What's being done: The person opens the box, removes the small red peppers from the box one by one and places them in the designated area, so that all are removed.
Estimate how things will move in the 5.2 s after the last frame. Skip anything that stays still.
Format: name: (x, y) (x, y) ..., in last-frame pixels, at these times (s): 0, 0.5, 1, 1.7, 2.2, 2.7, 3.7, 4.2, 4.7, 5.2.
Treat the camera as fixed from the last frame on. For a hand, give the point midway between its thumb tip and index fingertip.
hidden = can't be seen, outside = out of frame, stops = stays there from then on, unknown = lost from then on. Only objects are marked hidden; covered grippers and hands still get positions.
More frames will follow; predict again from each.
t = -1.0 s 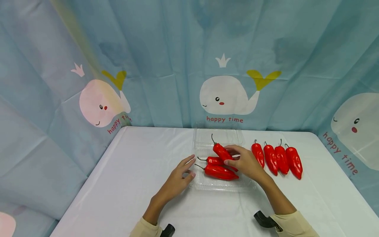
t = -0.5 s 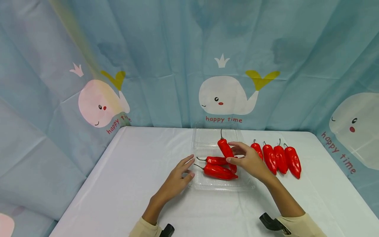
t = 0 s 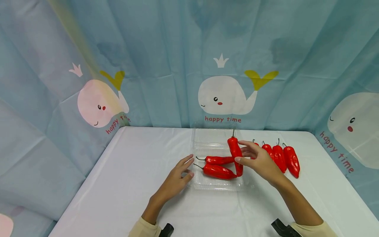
red pepper: (236, 155) (246, 160) (257, 166) (264, 180) (266, 188) (266, 192) (264, 190) (262, 191) (257, 194) (257, 194)
right hand: (235, 151) (246, 155) (256, 161) (264, 173) (265, 180) (264, 184) (264, 184) (263, 184) (263, 183) (265, 177)

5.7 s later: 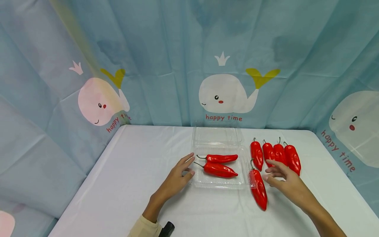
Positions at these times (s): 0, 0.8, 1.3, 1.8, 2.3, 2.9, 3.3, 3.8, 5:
right hand: (263, 171) (247, 164) (238, 166) (226, 167) (220, 167) (216, 169) (214, 169) (213, 173) (219, 165)

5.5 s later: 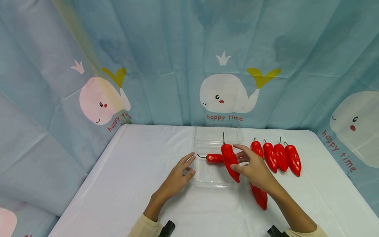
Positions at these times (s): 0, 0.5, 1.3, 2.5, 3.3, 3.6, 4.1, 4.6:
red pepper: (230, 162) (239, 165) (257, 172) (274, 182) (277, 190) stops
right hand: (229, 157) (238, 158) (256, 163) (275, 175) (277, 183) stops

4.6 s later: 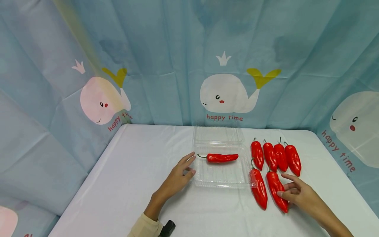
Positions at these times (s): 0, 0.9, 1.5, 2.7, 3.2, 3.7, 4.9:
right hand: (277, 185) (279, 178) (275, 170) (251, 163) (241, 164) (234, 163) (221, 159)

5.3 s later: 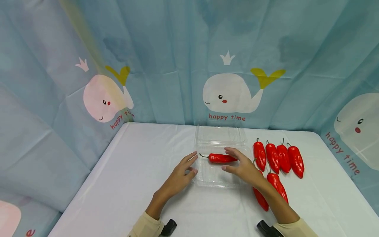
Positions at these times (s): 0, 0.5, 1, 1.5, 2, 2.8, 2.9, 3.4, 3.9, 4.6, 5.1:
red pepper: (223, 159) (222, 161) (221, 165) (219, 166) (219, 168) (220, 167) (221, 166) (224, 163) (234, 162) (250, 165) (262, 170)
right hand: (221, 159) (219, 160) (217, 161) (216, 163) (215, 166) (218, 163) (218, 163) (223, 159) (233, 157) (250, 160) (263, 165)

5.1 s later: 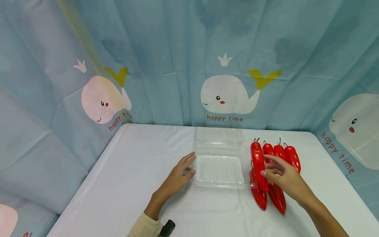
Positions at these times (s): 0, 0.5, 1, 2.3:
red pepper: (259, 169) (270, 173) (280, 177) (290, 192)
right hand: (261, 165) (271, 169) (280, 172) (291, 188)

